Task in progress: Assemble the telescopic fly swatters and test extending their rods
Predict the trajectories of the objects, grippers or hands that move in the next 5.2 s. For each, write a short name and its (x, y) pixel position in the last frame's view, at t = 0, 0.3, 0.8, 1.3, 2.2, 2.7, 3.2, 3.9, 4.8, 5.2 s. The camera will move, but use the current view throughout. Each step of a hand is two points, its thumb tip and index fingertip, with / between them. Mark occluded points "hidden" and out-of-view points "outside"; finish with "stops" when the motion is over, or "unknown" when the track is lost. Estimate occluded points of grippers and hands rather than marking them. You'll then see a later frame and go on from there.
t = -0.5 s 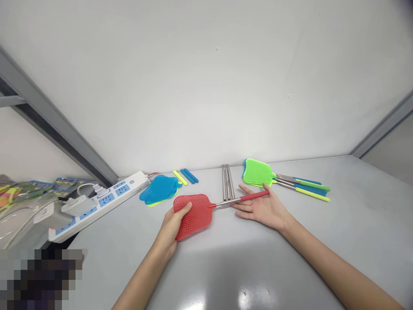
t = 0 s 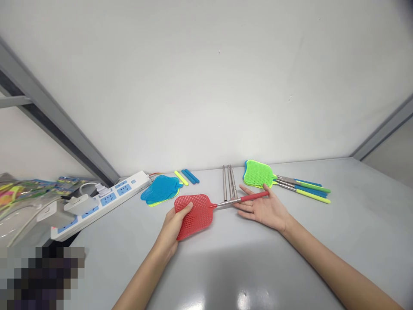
red telescopic fly swatter: (214, 206) (212, 206) (212, 206) (214, 203) (277, 181) stops
blue mesh swatter head: (161, 188) (161, 188) (161, 188) (161, 188) (161, 188) (163, 189) (170, 192) (171, 193) (172, 192) (193, 217)
left hand: (194, 203)/(196, 203) (193, 203)/(195, 203) (194, 203)/(193, 203) (192, 201)/(195, 199) (186, 204)/(182, 195) (181, 204)/(179, 197) (181, 203)/(177, 194) (181, 203)/(178, 196) (160, 198)/(164, 191) (174, 201)/(179, 198)
right hand: (262, 183)/(240, 186) (260, 184)/(239, 187) (261, 184)/(239, 186) (271, 180)/(245, 179) (281, 180)/(281, 179) (282, 183)/(279, 181) (285, 184)/(285, 183) (282, 181)/(279, 178) (281, 182)/(276, 178) (259, 188)/(250, 184)

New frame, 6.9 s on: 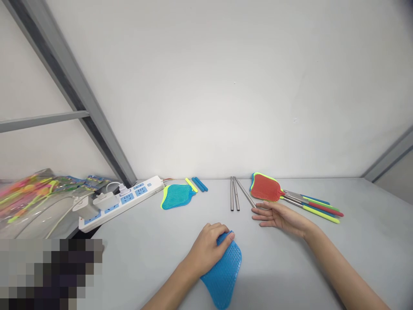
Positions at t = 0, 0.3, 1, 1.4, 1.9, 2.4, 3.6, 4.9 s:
silver telescopic rod: (246, 193) (246, 193) (242, 199) (246, 207) (271, 252) (274, 278) (282, 254) (262, 226)
right hand: (265, 203)/(257, 204) (264, 205)/(256, 206) (259, 205)/(249, 203) (259, 205)/(249, 205) (256, 213)/(247, 220) (253, 234)/(252, 235) (255, 204)/(250, 205) (267, 212)/(271, 214)

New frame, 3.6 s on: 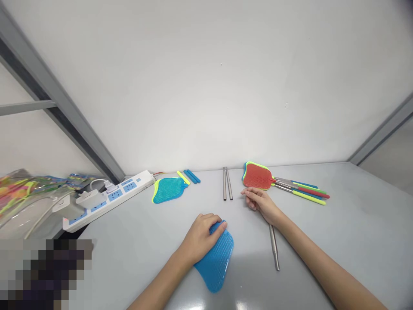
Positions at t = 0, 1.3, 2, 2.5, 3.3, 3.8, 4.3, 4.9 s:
blue mesh swatter head: (216, 256) (215, 261) (214, 255) (214, 255) (208, 257) (203, 261) (200, 256) (195, 251)
silver telescopic rod: (272, 237) (253, 214) (240, 202) (240, 204) (240, 204) (241, 208) stops
left hand: (226, 223)/(225, 229) (226, 227)/(225, 234) (226, 225)/(220, 229) (224, 223)/(222, 229) (223, 224)/(222, 230) (224, 229)/(222, 235) (222, 226)/(220, 233) (218, 224)/(217, 234)
right hand: (246, 192)/(242, 194) (258, 200)/(262, 202) (250, 190)/(252, 190) (251, 191)/(252, 191) (247, 194)/(246, 193) (245, 197)/(244, 196) (245, 199)/(242, 197) (244, 202)/(239, 203)

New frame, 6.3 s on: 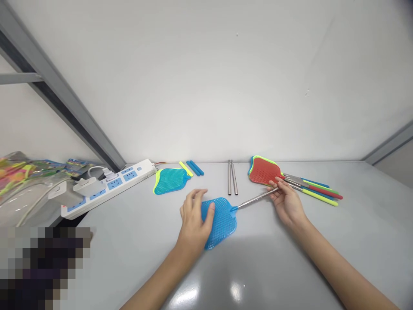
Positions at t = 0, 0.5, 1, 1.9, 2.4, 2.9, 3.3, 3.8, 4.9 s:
blue mesh swatter head: (217, 221) (220, 220) (221, 227) (218, 231) stops
silver telescopic rod: (259, 197) (267, 197) (266, 203) (264, 209) (263, 210) (263, 211) (264, 212) (263, 210) (261, 209)
left hand: (211, 205)/(208, 191) (209, 199)/(216, 202) (219, 208)/(225, 208) (217, 212)/(222, 214) (217, 214)/(221, 217) (218, 212)/(221, 217) (218, 212)/(221, 217) (219, 212)/(222, 215) (218, 210)/(221, 213)
right hand: (278, 182)/(278, 179) (285, 183)/(283, 179) (280, 183)/(290, 195) (280, 187)/(287, 203) (279, 188)/(286, 204) (279, 190)/(285, 206) (279, 191)/(285, 205) (278, 190)/(284, 205) (273, 193)/(279, 202)

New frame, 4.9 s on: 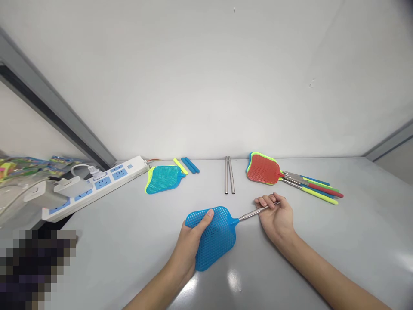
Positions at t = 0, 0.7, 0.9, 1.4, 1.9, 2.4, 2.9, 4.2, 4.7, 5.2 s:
blue mesh swatter head: (212, 235) (212, 233) (212, 233) (213, 233) (212, 234) (211, 233) (213, 231) (206, 227) (201, 222) (198, 218)
silver telescopic rod: (259, 210) (259, 209) (259, 208) (259, 208) (258, 208) (257, 207) (257, 207) (252, 204) (246, 201) (245, 199)
left hand: (213, 212)/(217, 215) (212, 211)/(218, 213) (212, 211)/(217, 213) (210, 210)/(217, 212) (210, 209)/(216, 214) (207, 206)/(212, 210) (207, 205)/(212, 210) (202, 201)/(207, 206) (198, 198)/(203, 203) (195, 197)/(199, 199)
right hand: (272, 193)/(277, 203) (271, 192)/(276, 201) (271, 191)/(276, 201) (271, 192)/(276, 200) (271, 190)/(274, 199) (269, 190)/(273, 198) (269, 190)/(272, 198) (266, 188)/(268, 193) (264, 186)/(258, 186) (263, 186)/(255, 185)

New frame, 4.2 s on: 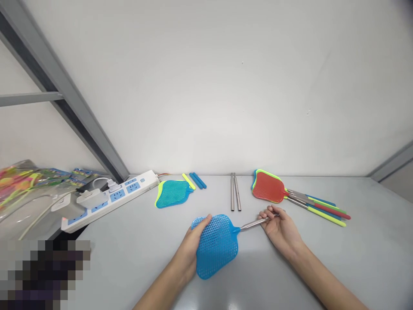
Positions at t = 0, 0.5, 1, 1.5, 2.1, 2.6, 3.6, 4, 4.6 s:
blue mesh swatter head: (215, 244) (210, 238) (208, 235) (206, 233) (206, 234) (206, 234) (208, 234) (207, 234) (206, 238)
silver telescopic rod: (259, 221) (254, 218) stops
left hand: (212, 216)/(216, 222) (208, 213)/(212, 218) (205, 212)/(209, 215) (202, 210)/(206, 214) (203, 209)/(205, 214) (203, 209)/(206, 214) (202, 209)/(204, 215) (202, 209)/(204, 216) (200, 195)/(200, 186)
right hand: (272, 205)/(275, 210) (271, 204)/(265, 204) (270, 204)/(262, 202) (261, 209)/(256, 201) stops

